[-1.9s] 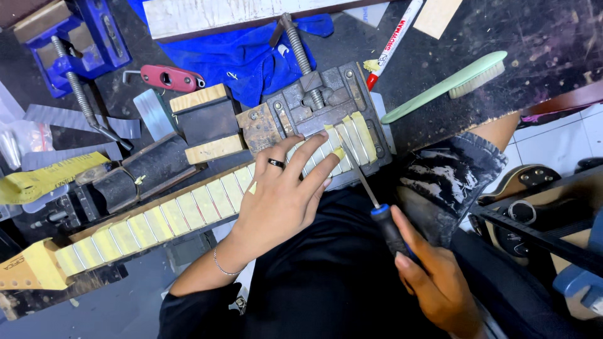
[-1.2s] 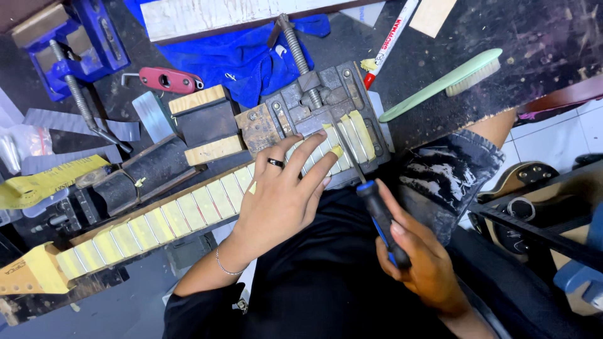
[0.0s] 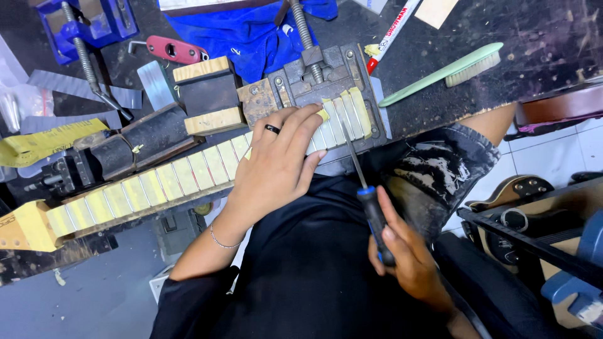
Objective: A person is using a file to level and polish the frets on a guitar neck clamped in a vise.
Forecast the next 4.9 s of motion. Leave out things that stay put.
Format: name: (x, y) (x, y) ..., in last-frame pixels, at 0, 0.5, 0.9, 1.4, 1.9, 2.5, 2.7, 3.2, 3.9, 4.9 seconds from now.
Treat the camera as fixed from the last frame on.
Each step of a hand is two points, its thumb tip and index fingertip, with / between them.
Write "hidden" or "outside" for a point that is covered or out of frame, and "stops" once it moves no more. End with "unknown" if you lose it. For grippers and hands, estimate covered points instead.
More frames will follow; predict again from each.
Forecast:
metal file with black and blue handle: (366, 192) (357, 182) (361, 189) (354, 170) (360, 197) (368, 215) (366, 208) (355, 185) (365, 210) (365, 211)
left hand: (322, 151)/(319, 118) (320, 154)/(319, 122) (319, 154)/(318, 122) (318, 154)/(317, 123) (317, 156)/(313, 131) (319, 155)/(311, 135) (319, 153)/(315, 141) (314, 156)/(326, 152) stops
right hand: (385, 228)/(380, 186) (375, 222)/(373, 180) (377, 226)/(374, 186) (364, 216)/(364, 173) (381, 238)/(371, 196) (384, 259)/(378, 213) (384, 250)/(377, 207) (367, 233)/(366, 191) (383, 248)/(380, 205) (384, 248)/(376, 207)

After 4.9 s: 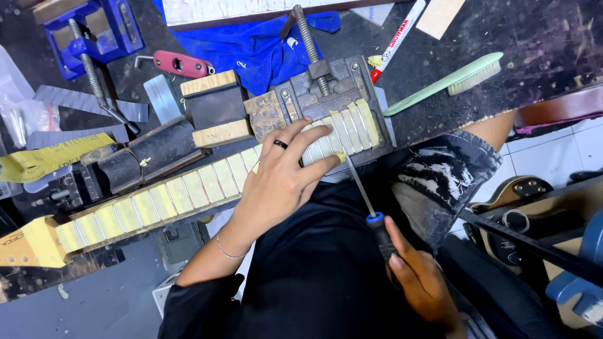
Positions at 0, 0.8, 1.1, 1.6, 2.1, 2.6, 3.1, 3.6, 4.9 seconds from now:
metal file with black and blue handle: (375, 218) (361, 187) (378, 220) (377, 214) (376, 215) (369, 205) (365, 197) stops
left hand: (325, 164)/(335, 160) (329, 169)/(337, 162) (323, 166)/(331, 162) (320, 168)/(332, 166) (322, 167)/(330, 163) (323, 168)/(333, 160) (328, 161)/(330, 150) stops
right hand: (395, 256)/(386, 215) (377, 234)/(373, 193) (401, 256)/(392, 216) (402, 248)/(390, 210) (407, 248)/(391, 211) (388, 245)/(382, 204) (384, 237)/(378, 197) (382, 236)/(374, 195) (395, 227)/(378, 187)

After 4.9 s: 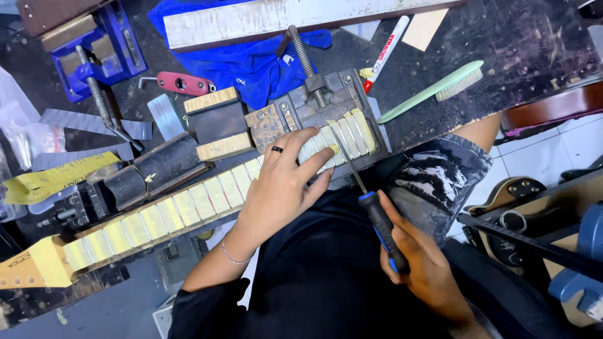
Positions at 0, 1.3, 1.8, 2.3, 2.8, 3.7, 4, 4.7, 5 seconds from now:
metal file with black and blue handle: (367, 197) (362, 191) (363, 194) (376, 219) (376, 220) (376, 220) (369, 207) (359, 193) (364, 202)
left hand: (329, 167)/(330, 151) (330, 170)/(331, 162) (329, 171)/(327, 164) (327, 173)/(337, 166) stops
right hand: (396, 225)/(377, 189) (391, 224)/(376, 187) (382, 231)/(377, 192) (381, 256)/(379, 227) (384, 256)/(384, 225) (383, 255)/(382, 227) (377, 246)/(379, 215) (368, 235)/(372, 203) (374, 244)/(377, 211)

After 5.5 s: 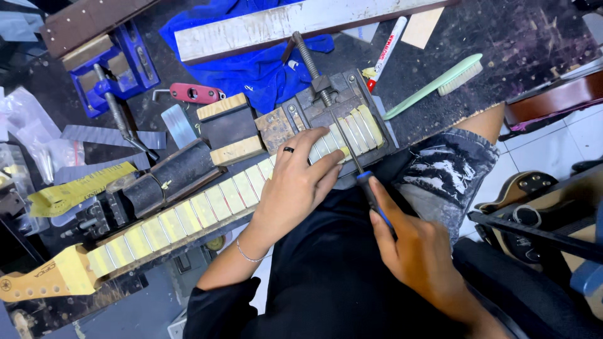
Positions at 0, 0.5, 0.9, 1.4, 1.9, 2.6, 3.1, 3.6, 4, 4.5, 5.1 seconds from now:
metal file with black and blue handle: (364, 176) (375, 198) (377, 201) (366, 179) (367, 181) (366, 181) (377, 202) (379, 204) (378, 204) (368, 185) (365, 177)
right hand: (375, 219)/(375, 185) (388, 235)/(386, 197) (390, 240)/(390, 201) (382, 225)/(379, 186) (382, 227)/(381, 191) (382, 225)/(381, 189) (395, 243)/(388, 207) (389, 244)/(384, 211) (387, 240)/(384, 205) (383, 226)/(377, 191) (380, 221)/(376, 187)

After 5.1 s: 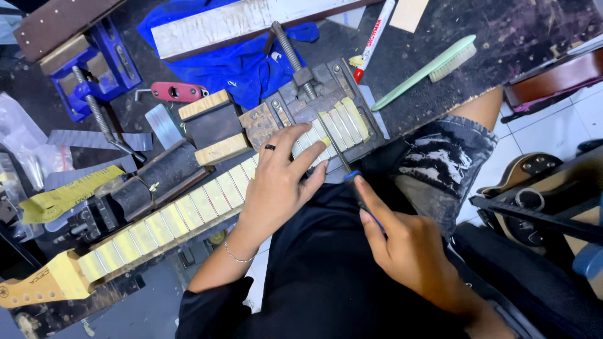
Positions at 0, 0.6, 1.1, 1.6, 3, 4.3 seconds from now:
metal file with black and blue handle: (352, 176) (366, 199) (353, 175) (365, 199) (370, 202) (360, 174)
left hand: (326, 164)/(323, 148) (324, 165)/(323, 148) (327, 164)/(324, 148) (323, 164)/(324, 152) (326, 165)/(327, 156) (326, 162)/(329, 160)
right hand: (369, 222)/(364, 186) (378, 238)/(374, 203) (367, 218)/(362, 185) (376, 239)/(372, 203) (381, 241)/(377, 208) (382, 215)/(367, 180)

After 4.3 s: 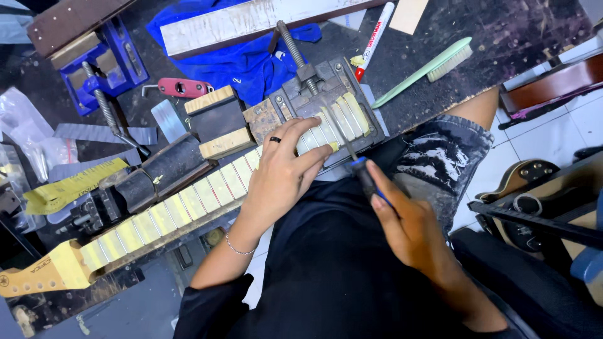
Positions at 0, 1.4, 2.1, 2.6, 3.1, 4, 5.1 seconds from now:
metal file with black and blue handle: (358, 164) (370, 188) (377, 208) (378, 206) (376, 203) (368, 190) (375, 199)
right hand: (379, 205)/(365, 169) (392, 223)/(382, 188) (398, 243)/(389, 207) (401, 242)/(389, 206) (402, 236)/(389, 201) (387, 229)/(381, 191) (401, 231)/(388, 195)

